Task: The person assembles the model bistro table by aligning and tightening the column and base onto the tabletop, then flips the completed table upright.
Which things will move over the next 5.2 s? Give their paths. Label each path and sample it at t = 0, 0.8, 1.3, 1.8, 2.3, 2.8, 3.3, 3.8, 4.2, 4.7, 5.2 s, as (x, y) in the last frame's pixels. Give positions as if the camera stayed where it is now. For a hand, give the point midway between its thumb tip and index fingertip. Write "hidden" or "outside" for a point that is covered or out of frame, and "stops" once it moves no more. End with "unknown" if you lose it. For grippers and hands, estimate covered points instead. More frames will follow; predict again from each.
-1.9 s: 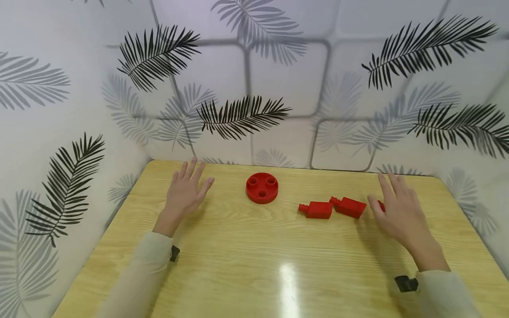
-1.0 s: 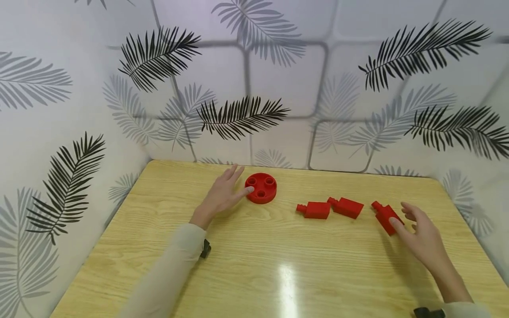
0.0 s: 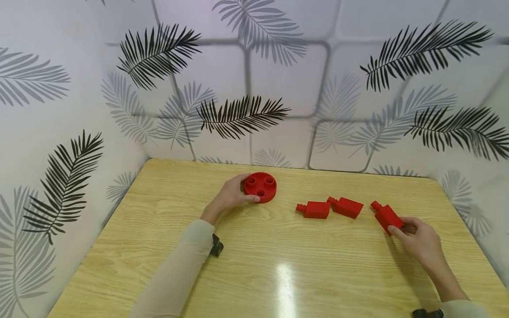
round red tabletop with three sockets: (260, 187) (262, 186) (262, 187) (261, 198) (262, 211) (264, 218) (266, 223) stops
red table leg with threaded tip: (387, 218) (387, 215) (384, 210) (362, 199) (337, 200) (311, 199) (300, 204) (292, 208) stops
left hand: (256, 184) (259, 182) (260, 184) (258, 194) (260, 205) (261, 212) (263, 215) (264, 216) stops
right hand: (384, 218) (383, 216) (379, 212) (364, 201) (344, 196) (322, 193) (310, 197) (302, 200) (297, 202) (293, 203) (291, 204)

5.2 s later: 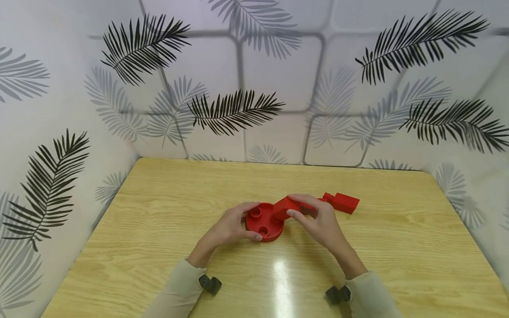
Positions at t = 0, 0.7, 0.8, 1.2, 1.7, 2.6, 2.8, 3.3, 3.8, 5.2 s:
red table leg with threaded tip: (285, 208) (284, 209) (282, 208) (282, 208) (281, 210) (274, 211) (274, 210) (273, 208) (272, 205) (282, 210)
right hand: (287, 201) (284, 202) (282, 202) (281, 202) (277, 207) (270, 206) (270, 205) (274, 202) (270, 200) (288, 204)

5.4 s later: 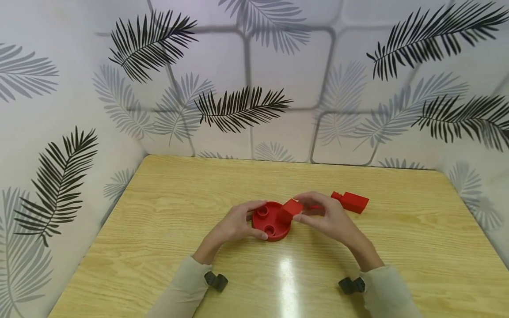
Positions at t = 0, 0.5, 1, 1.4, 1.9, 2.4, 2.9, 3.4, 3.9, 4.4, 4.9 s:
red table leg with threaded tip: (290, 210) (284, 211) (282, 211) (280, 210) (280, 206) (282, 205) (286, 206) (288, 208) stops
right hand: (293, 205) (287, 206) (284, 210) (279, 205) (282, 202) (280, 196) (284, 196) (290, 199) stops

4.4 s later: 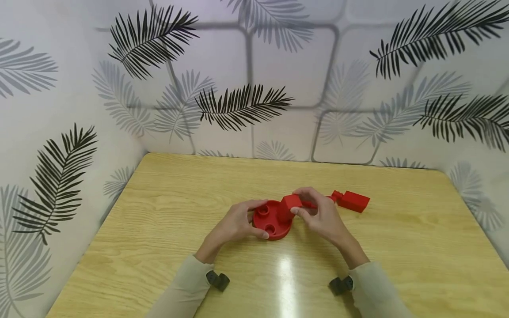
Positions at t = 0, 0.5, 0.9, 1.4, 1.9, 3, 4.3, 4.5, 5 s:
round red tabletop with three sockets: (272, 220) (271, 221) (272, 221) (273, 222) (277, 221) (278, 220) (280, 207) stops
red table leg with threaded tip: (289, 208) (289, 209) (289, 208) (290, 208) (292, 205) (288, 215) (273, 209) stops
red table leg with threaded tip: (313, 204) (313, 204) (313, 204) (313, 204) (331, 213) (344, 210) (338, 201) stops
left hand: (269, 213) (268, 213) (270, 210) (283, 200) (297, 198) (294, 210) (281, 206) (277, 202) (273, 201)
right hand: (290, 199) (294, 198) (315, 195) (325, 196) (325, 199) (324, 196) (322, 191) stops

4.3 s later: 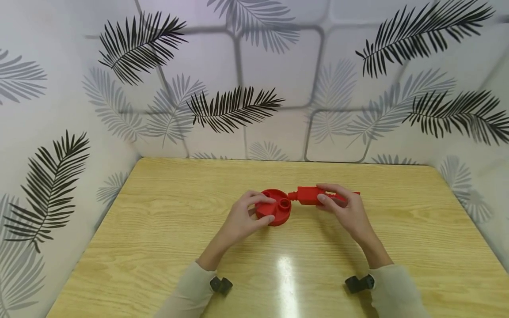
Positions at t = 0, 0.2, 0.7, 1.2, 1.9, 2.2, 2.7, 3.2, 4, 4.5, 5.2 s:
red table leg with threaded tip: (309, 195) (308, 195) (305, 197) (301, 203) (296, 205) (295, 206) (295, 206) (293, 207) (290, 208) (286, 208) (284, 205)
left hand: (275, 206) (270, 202) (266, 201) stops
right hand: (315, 190) (313, 191) (311, 191) (304, 194) (297, 198) (294, 201) (296, 200) (292, 203) (287, 203) stops

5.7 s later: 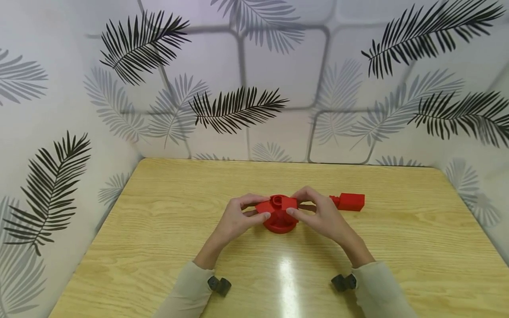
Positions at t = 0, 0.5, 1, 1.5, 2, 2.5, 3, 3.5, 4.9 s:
right hand: (288, 202) (282, 197) (289, 195) (295, 199) (297, 200) (300, 206) (295, 205) stops

